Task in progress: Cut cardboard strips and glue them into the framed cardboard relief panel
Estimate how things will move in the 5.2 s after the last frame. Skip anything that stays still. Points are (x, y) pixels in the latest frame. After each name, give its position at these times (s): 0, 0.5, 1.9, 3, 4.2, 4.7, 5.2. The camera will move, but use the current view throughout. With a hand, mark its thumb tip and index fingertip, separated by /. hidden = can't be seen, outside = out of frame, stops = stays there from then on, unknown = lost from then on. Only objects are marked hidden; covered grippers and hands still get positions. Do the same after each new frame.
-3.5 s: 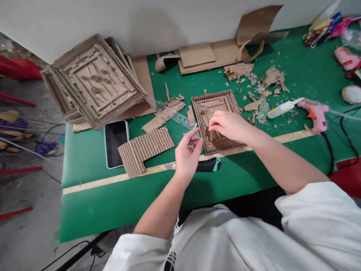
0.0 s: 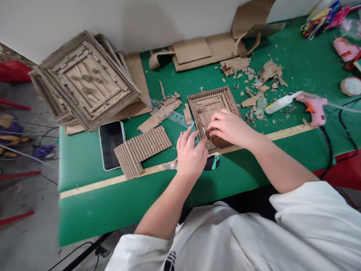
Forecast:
white glue bottle: (280, 103) (280, 103) (280, 103) (280, 103) (301, 95) (336, 129) (300, 160)
thin cardboard strip: hidden hidden (214, 145) hidden (224, 137) (251, 168) (251, 169)
left hand: (202, 144)/(206, 140) (207, 147)/(210, 147) (205, 149)/(212, 146) (204, 144)/(209, 141) (225, 143)/(225, 139) (248, 172)/(249, 169) (256, 186)/(249, 169)
right hand: (210, 132)/(209, 131) (210, 136)/(211, 134) (217, 139)/(218, 139) (291, 115)/(279, 116) (284, 104)/(293, 90) (315, 133)/(315, 112) (285, 160)/(286, 153)

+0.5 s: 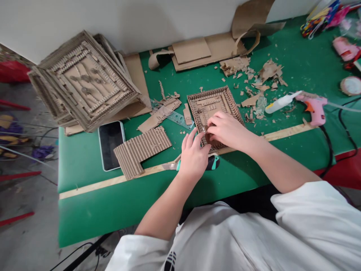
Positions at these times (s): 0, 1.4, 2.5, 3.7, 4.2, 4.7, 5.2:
white glue bottle: (280, 103) (280, 103) (280, 103) (301, 94) (337, 129) (300, 159) (297, 155)
thin cardboard strip: hidden (214, 145) hidden (224, 137) (251, 168) stops
left hand: (207, 147)/(210, 147) (205, 149)/(212, 146) (204, 144)/(209, 141) (225, 143)/(225, 138) (249, 172)/(249, 169) (256, 186)/(249, 169) (262, 189)/(251, 169)
right hand: (210, 136)/(211, 134) (217, 139)/(218, 139) (291, 114)/(279, 115) (284, 104)/(293, 90) (315, 132)/(316, 112) (285, 159)/(286, 152) (288, 150)/(287, 145)

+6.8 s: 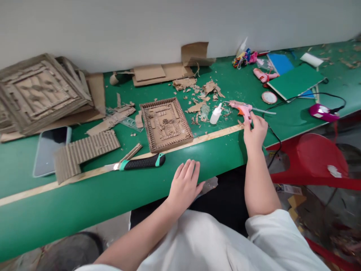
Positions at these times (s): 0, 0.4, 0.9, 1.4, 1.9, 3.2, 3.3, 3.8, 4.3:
thin cardboard strip: hidden hidden (194, 160) (192, 160) (166, 139) (161, 140) (160, 135) (157, 128) (152, 130)
wider corrugated cardboard strip: (131, 153) (131, 153) (131, 153) (131, 153) (131, 153) (131, 153) (132, 151) (127, 138) (144, 141)
left hand: (203, 179)/(199, 163) (203, 181)/(200, 162) (202, 179)/(199, 168) (186, 166)/(188, 163) (122, 166)/(125, 163) (125, 154)/(127, 151) (130, 151)/(130, 150) (126, 141)/(126, 143) (143, 139)/(139, 133)
right hand: (247, 121)/(250, 113) (206, 139)/(201, 135) (198, 160)/(191, 160) (198, 161)/(197, 160) (164, 137)/(168, 139) (161, 137)/(160, 139) (161, 134)/(159, 135) (158, 129)/(154, 128) (144, 133)/(149, 132)

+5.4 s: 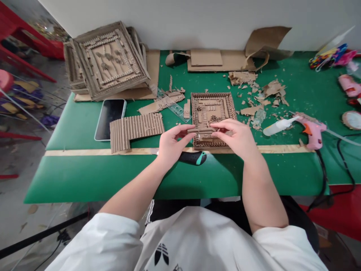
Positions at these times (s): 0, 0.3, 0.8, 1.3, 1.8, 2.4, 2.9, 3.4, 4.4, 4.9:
thin cardboard strip: (217, 129) (216, 132) (215, 136) (219, 129) (226, 127) (228, 125) (218, 132) (214, 139) stops
wider corrugated cardboard strip: (201, 130) (201, 132) (199, 134) (199, 133) (200, 132) (177, 129) (160, 128) stops
left hand: (195, 134)/(194, 127) (196, 134)/(193, 122) (199, 138)/(197, 127) (193, 130)/(192, 122) (191, 128)/(190, 124) (179, 119)/(181, 112) (210, 140)/(209, 138) (214, 146)/(213, 138) (212, 142)/(212, 137) (212, 142)/(211, 136)
right hand: (212, 134)/(210, 127) (211, 133)/(209, 132) (203, 138)/(200, 135) (208, 133)/(209, 131) (221, 128)/(220, 129) (222, 125)/(226, 124) (224, 124)/(226, 122) (219, 134)/(219, 133) (215, 136)/(215, 134) (216, 141)/(212, 137)

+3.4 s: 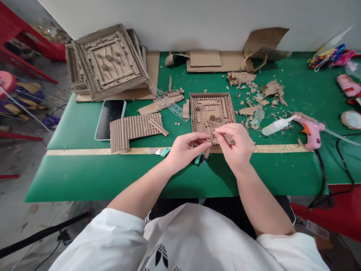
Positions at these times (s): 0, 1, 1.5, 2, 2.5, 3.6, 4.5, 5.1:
thin cardboard strip: (212, 139) (212, 138) (210, 138) (210, 137) (210, 138) (213, 140) (219, 146) (218, 148)
left hand: (212, 145)/(212, 137) (210, 142)/(210, 136) (210, 141)/(210, 135) (208, 141)/(208, 136) (207, 141)/(209, 136) (208, 142)/(211, 137) (214, 149)/(216, 142) (213, 151)/(220, 148)
right hand: (217, 134)/(217, 132) (214, 136)/(213, 134) (214, 140)/(210, 136) (213, 138)/(212, 137) (211, 139)/(210, 137) (217, 142)/(214, 138) (219, 147)/(222, 147) (216, 151)/(222, 150)

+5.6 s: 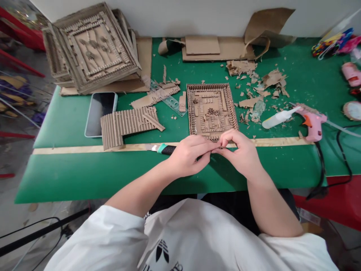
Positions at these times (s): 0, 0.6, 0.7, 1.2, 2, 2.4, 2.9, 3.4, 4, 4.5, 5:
thin cardboard strip: (219, 146) (216, 144) (214, 142) (215, 140) (216, 144) (216, 144) (215, 140) (217, 138) (215, 139) (215, 141) (216, 143)
left hand: (210, 149)/(225, 147) (215, 146)/(216, 147) (214, 144)/(215, 146) (212, 143)/(219, 138) (213, 149)/(222, 142) (216, 149)/(222, 145) (216, 145)/(218, 132) (211, 143)/(216, 141) (212, 144)/(214, 143) (212, 143)/(216, 142) (210, 146)/(220, 143)
right hand: (213, 148)/(224, 148) (214, 149)/(212, 141) (217, 146)/(211, 140) (220, 142)/(215, 138) (217, 143)/(219, 143) (214, 145)/(220, 148) (218, 144)/(212, 140) (222, 137)/(215, 136) (219, 138)/(215, 137) (215, 143)/(216, 140) (214, 145)/(217, 143)

